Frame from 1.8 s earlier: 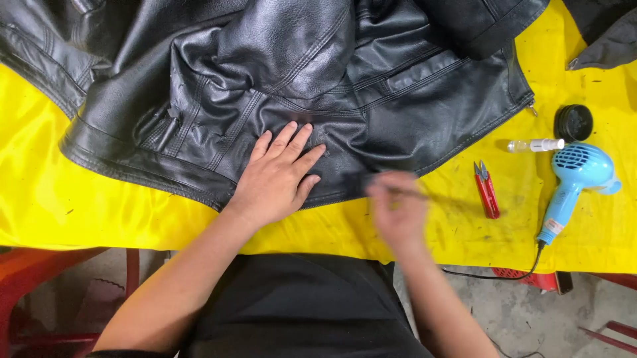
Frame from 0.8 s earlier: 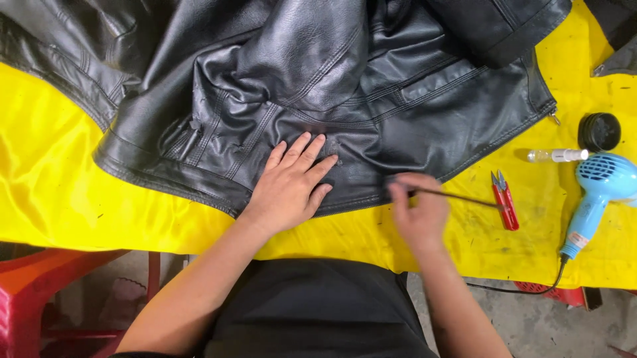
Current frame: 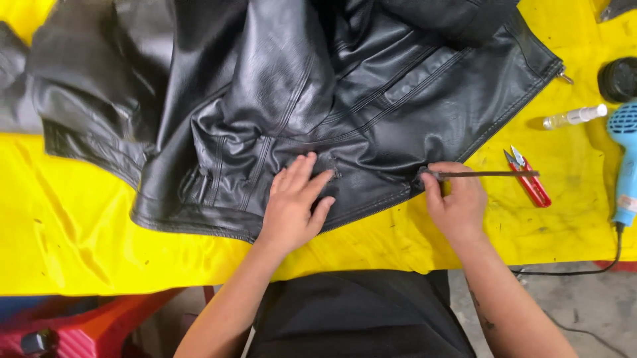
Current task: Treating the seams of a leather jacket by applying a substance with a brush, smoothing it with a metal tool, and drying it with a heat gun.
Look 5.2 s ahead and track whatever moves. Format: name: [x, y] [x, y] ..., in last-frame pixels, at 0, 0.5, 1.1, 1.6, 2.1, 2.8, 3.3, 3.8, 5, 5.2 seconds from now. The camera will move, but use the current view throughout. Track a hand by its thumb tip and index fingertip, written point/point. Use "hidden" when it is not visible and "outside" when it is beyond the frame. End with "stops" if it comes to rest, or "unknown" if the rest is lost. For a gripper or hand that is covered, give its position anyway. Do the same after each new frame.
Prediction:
black leather jacket: [289, 109] [295, 106] [272, 105] [259, 116] [257, 112] [242, 136] [241, 126] stops
long thin applicator brush with grey pad tip: [476, 174] [479, 169] [482, 165] [505, 151] [446, 129] [402, 183] [404, 204] [403, 225] [433, 201] [428, 194]
left hand: [330, 198]/[331, 172] [316, 119]/[260, 79] [234, 113]/[224, 113] [263, 152]/[257, 145] [331, 214]/[311, 181] [268, 216]/[259, 215] [329, 207]/[324, 173] [339, 211]/[324, 171] stops
right hand: [426, 176]/[431, 171] [425, 176]/[431, 169] [429, 172]/[434, 167] [420, 159]/[428, 150] [392, 144]/[400, 143] [373, 195]/[386, 206] [359, 207]/[364, 199] [355, 213]/[356, 206] [374, 198]/[383, 192] [370, 194]/[383, 187]

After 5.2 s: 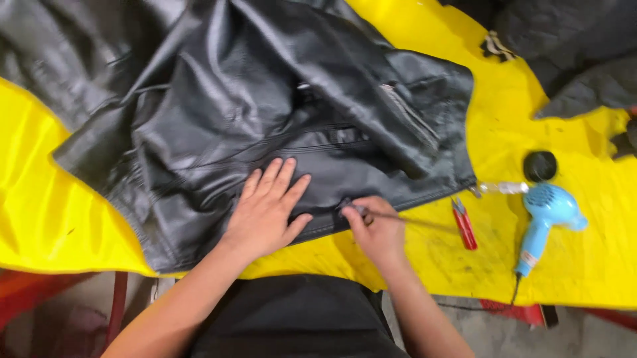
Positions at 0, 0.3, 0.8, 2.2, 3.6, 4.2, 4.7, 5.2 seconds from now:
long thin applicator brush with grey pad tip: [398, 218] [454, 210] [432, 158] [432, 158] [432, 158] [432, 158] [431, 159] [505, 196]
small clear spray bottle: [504, 188] [504, 188] [504, 188] [415, 192] [511, 197] [515, 198] stops
left hand: [308, 219]/[306, 178] [307, 218]/[307, 178] [308, 219]/[305, 183] [302, 234]/[301, 194] [266, 178]/[263, 161] [269, 182]/[265, 165] [269, 185]/[265, 167] [291, 211]/[285, 176]
right hand: [343, 208]/[355, 203] [396, 205]/[403, 204] [485, 185]/[504, 189] [400, 189]/[407, 171] [507, 187]/[523, 178] [516, 188]/[533, 182] [403, 189]/[423, 182] [442, 196]/[447, 196]

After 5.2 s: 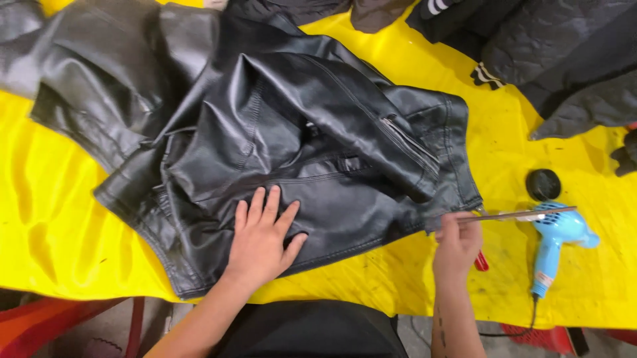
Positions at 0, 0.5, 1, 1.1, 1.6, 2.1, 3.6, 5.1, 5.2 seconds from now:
long thin applicator brush with grey pad tip: [505, 216] [382, 219] [366, 242] [388, 234] [368, 254] [404, 232] [425, 224] [401, 209] [352, 222]
right hand: [447, 218]/[451, 217] [343, 226]/[349, 224] [321, 247]/[329, 240] [341, 238]/[348, 233] [324, 253]/[329, 249] [349, 234]/[353, 231] [369, 225]/[378, 223] [343, 213]/[352, 211] [306, 229]/[314, 225]

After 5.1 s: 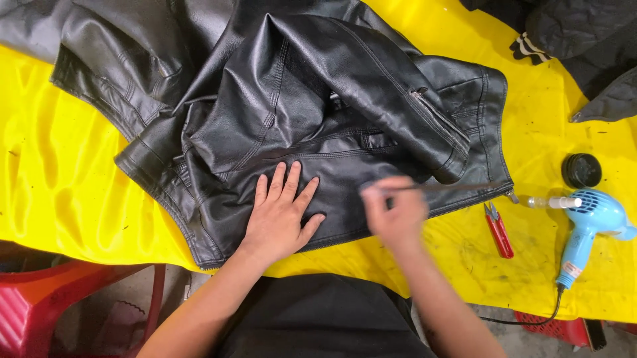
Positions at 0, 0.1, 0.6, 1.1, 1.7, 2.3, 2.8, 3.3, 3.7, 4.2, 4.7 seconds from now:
long thin applicator brush with grey pad tip: [433, 188] [378, 200] [435, 176] [444, 160] [459, 175] [481, 190] [445, 207] [377, 230] [456, 201] [443, 202] [425, 204]
right hand: [367, 192]/[376, 190] [328, 206]/[337, 202] [374, 182]/[384, 178] [391, 169]/[401, 168] [403, 180]/[415, 179] [422, 191]/[429, 190] [396, 206]/[403, 202] [335, 231]/[342, 226] [394, 200]/[401, 199] [384, 205]/[391, 202] [378, 206]/[385, 203]

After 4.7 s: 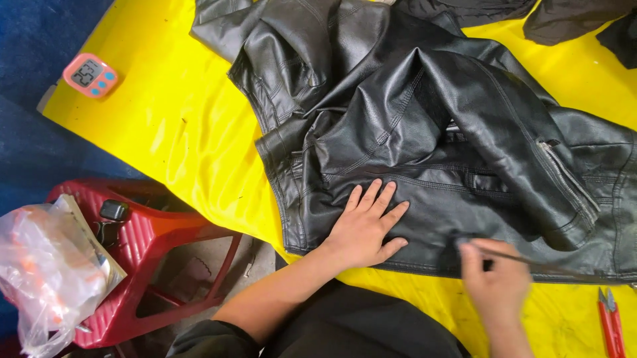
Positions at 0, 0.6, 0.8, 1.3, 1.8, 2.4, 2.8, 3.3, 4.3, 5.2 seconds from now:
long thin applicator brush with grey pad tip: [523, 261] [560, 245] [564, 239] [557, 207] [464, 218] [449, 224] [422, 195] [550, 263] [636, 318] outside
left hand: [407, 241]/[407, 203] [408, 228]/[404, 198] [405, 227]/[403, 200] [407, 223]/[405, 193] [403, 223]/[406, 190] [359, 170]/[380, 156] [358, 171]/[378, 155] [396, 221]/[403, 193] [402, 237]/[408, 212] [402, 240]/[408, 216]
right hand: [465, 246]/[473, 246] [487, 234]/[499, 238] [493, 228]/[502, 231] [492, 211]/[504, 210] [422, 227]/[436, 236] [407, 231]/[413, 230] [386, 198]/[391, 193] [478, 258]/[485, 253] [546, 280]/[554, 285] [550, 289]/[556, 293]

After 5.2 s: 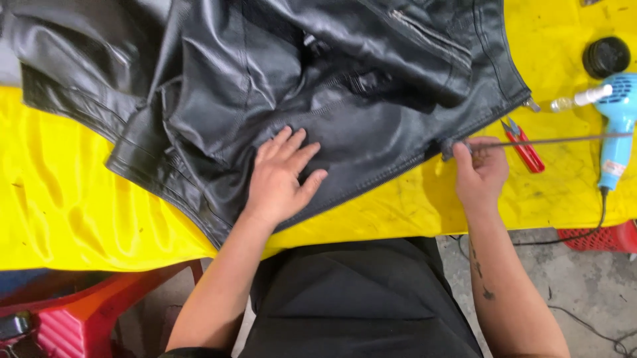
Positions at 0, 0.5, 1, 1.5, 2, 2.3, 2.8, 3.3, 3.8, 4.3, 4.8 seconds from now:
long thin applicator brush with grey pad tip: [538, 142] [456, 130] [414, 114] [522, 58] [518, 71] [520, 70] [519, 68] [513, 72] [510, 71] [511, 74] [522, 74]
right hand: [463, 143]/[469, 144] [394, 150]/[403, 143] [366, 141]/[375, 133] [457, 90]/[469, 110] [452, 96]/[460, 99] [452, 97]/[460, 98] [450, 97]/[460, 102] [441, 100]/[457, 112] [443, 99]/[454, 108] [443, 100]/[454, 110] [445, 102]/[461, 111]

